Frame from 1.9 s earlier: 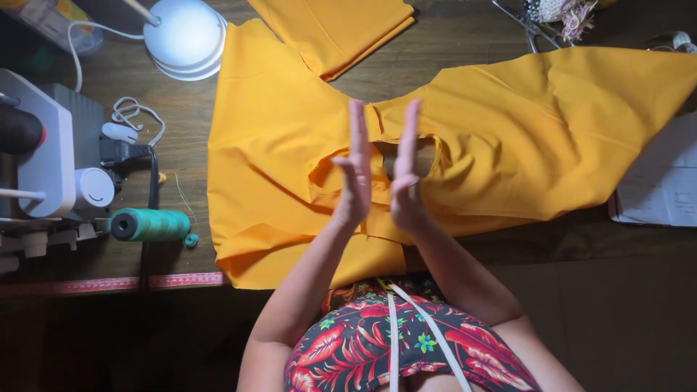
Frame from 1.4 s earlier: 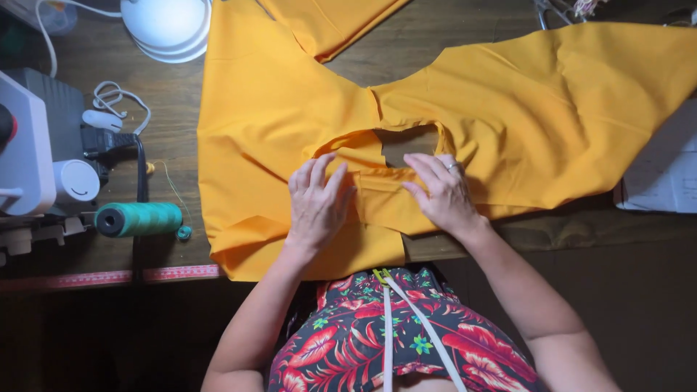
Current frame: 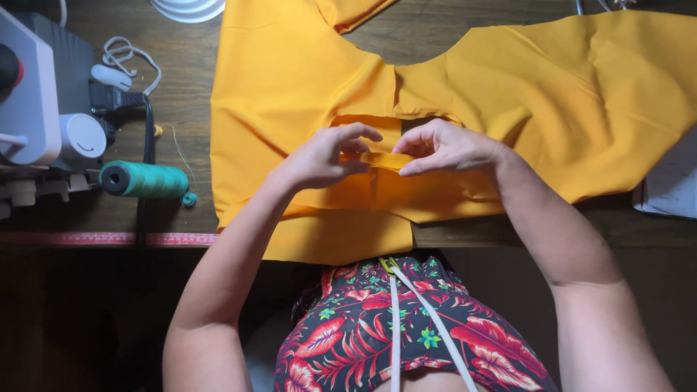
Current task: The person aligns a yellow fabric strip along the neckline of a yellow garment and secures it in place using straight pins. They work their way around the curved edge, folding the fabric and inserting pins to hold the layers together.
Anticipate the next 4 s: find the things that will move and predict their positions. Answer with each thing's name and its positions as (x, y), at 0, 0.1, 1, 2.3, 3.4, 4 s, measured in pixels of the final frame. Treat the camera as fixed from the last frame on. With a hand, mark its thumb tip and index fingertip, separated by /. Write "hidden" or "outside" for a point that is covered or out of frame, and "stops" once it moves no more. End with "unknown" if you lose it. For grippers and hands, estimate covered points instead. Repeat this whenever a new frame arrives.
yellow garment with neckline binding: (392, 98) (392, 99) (395, 101) (389, 106) (397, 112) (394, 114)
left hand: (366, 170)/(380, 143) (367, 172)/(382, 145) (374, 165)/(365, 165) (376, 172)/(378, 158) (383, 178)/(386, 173) (377, 173)/(380, 175)
right hand: (401, 176)/(388, 165) (402, 183)/(389, 167) (400, 167)/(397, 163) (405, 178)/(392, 175) (435, 166)/(425, 168) (398, 171)/(398, 169)

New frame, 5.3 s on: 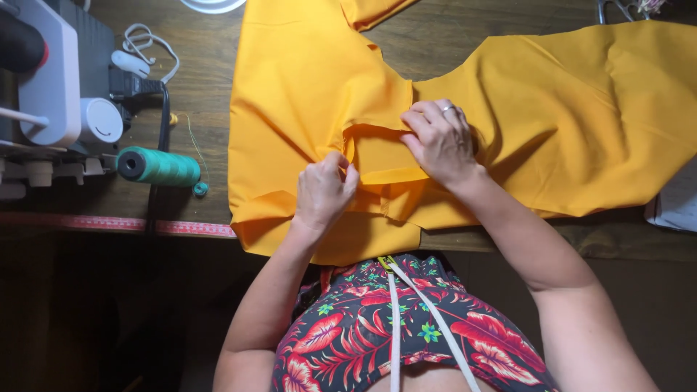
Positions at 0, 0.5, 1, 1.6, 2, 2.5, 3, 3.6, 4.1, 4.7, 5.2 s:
yellow garment with neckline binding: (405, 105) (408, 101) (406, 98) (409, 103) (411, 102) (419, 101) (438, 99) (454, 100) (468, 103) (452, 108) (451, 107)
left hand: (351, 169)/(344, 169) (372, 114)/(381, 93) (380, 108)/(387, 108) (377, 127)/(381, 126) (382, 115)/(380, 115) (326, 96)/(329, 82) (306, 156)/(306, 145) (319, 134)/(334, 141) (270, 143)/(265, 96) (396, 144)/(399, 140) (405, 134)/(395, 122)
right hand: (400, 133)/(403, 119) (410, 116)/(406, 115) (409, 126)/(404, 112) (408, 131)/(409, 129) (422, 119)/(417, 123) (414, 128)/(416, 123) (438, 127)/(439, 123) (454, 125)/(458, 121) (460, 128)/(460, 121) (451, 128)/(452, 126) (454, 123)/(459, 122)

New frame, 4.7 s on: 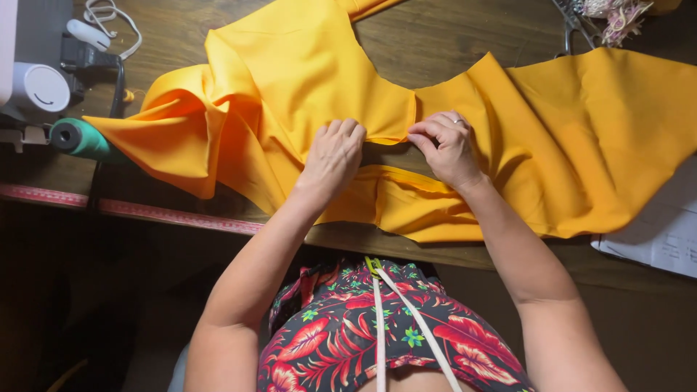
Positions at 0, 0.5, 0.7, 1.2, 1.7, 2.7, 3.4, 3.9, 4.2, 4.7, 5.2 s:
yellow garment with neckline binding: (412, 114) (412, 114) (412, 111) (414, 109) (411, 109) (409, 103) (396, 96) stops
left hand: (356, 145)/(358, 141) (366, 136)/(356, 122) (365, 133)/(356, 127) (361, 121)/(360, 118) (309, 126)/(295, 85) (360, 131)/(351, 138) (358, 160)/(339, 149) (344, 147)/(339, 150) (343, 145)/(336, 144) (345, 167)/(335, 162) (331, 169)/(328, 134)
right hand: (409, 135)/(410, 132) (413, 130)/(418, 130) (416, 129)/(419, 128) (414, 132)/(409, 132) (417, 134)/(402, 126) (396, 127)/(397, 129) (358, 136)/(357, 131) (364, 130)/(367, 131) (363, 127)/(364, 126) (362, 144)/(355, 136) (340, 143)/(343, 140)

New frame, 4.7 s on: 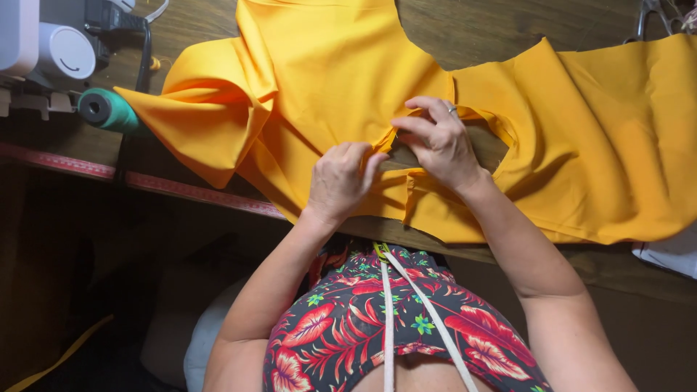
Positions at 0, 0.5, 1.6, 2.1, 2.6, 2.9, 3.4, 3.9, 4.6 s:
yellow garment with neckline binding: (449, 87) (451, 84) (446, 91) (440, 93) (434, 96) (435, 95) (431, 101) (427, 101) (431, 112)
left hand: (381, 157)/(371, 151) (365, 158)/(367, 120) (369, 144)/(372, 150) (372, 139)/(372, 140) (359, 131)/(357, 139) (399, 165)/(401, 160) (382, 168)/(377, 172) (398, 179)/(397, 174) (401, 188)/(391, 190)
right hand: (401, 133)/(395, 124) (377, 131)/(380, 127) (408, 202)/(402, 197) (399, 188)/(412, 164) (419, 188)/(423, 179) (428, 181)/(424, 178) (428, 188)/(417, 183) (445, 196)/(444, 193) (465, 181)/(462, 178)

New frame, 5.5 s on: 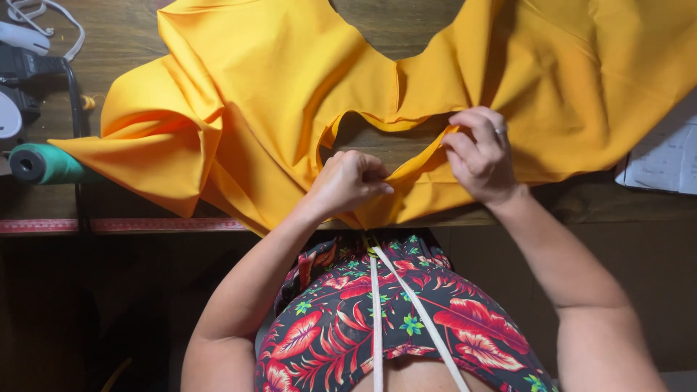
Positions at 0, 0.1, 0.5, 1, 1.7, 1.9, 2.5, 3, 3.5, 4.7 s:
yellow garment with neckline binding: (397, 91) (398, 93) (400, 88) (393, 74) (380, 46) (380, 42) (371, 48) (371, 48) (368, 53) (344, 41)
left hand: (388, 191)/(388, 180) (388, 188)/(388, 178) (411, 162)/(418, 142) (374, 77)/(403, 73) (414, 112)/(462, 102) (438, 131)/(428, 129) (439, 109)/(429, 108) (444, 154)/(446, 146) (441, 141)/(443, 136) (399, 85)/(393, 86)
right hand: (451, 135)/(447, 142) (452, 145)/(453, 147) (424, 162)/(423, 166) (447, 185)/(449, 175) (449, 177)/(449, 177) (447, 170)/(447, 178) (440, 174)/(441, 197) (432, 176)/(439, 200) (421, 181)/(422, 212) (433, 116)/(429, 111)

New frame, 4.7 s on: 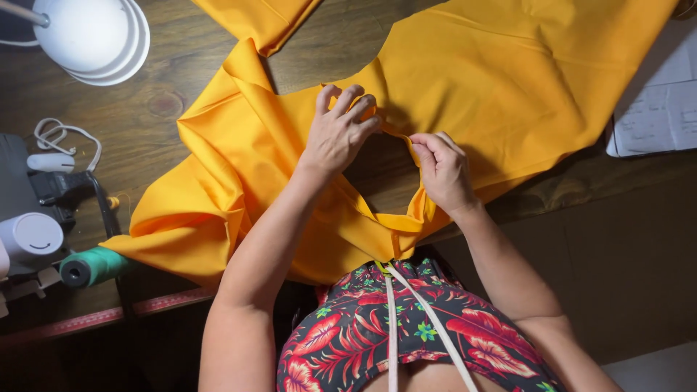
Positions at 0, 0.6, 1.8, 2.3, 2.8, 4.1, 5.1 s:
yellow garment with neckline binding: (321, 96) (320, 99) (333, 118) (325, 125) (321, 123) stops
left hand: (378, 120)/(374, 122) (386, 124)/(377, 124) (356, 145)/(344, 134) (334, 152)/(330, 154) (331, 143)/(319, 149) (322, 150)/(305, 149) (313, 143)/(314, 147)
right hand: (416, 140)/(412, 136) (414, 139)/(418, 143) (390, 132)/(396, 134) (371, 156)/(371, 145) (373, 137)/(374, 136) (374, 133)/(358, 142) (356, 151)/(340, 152)

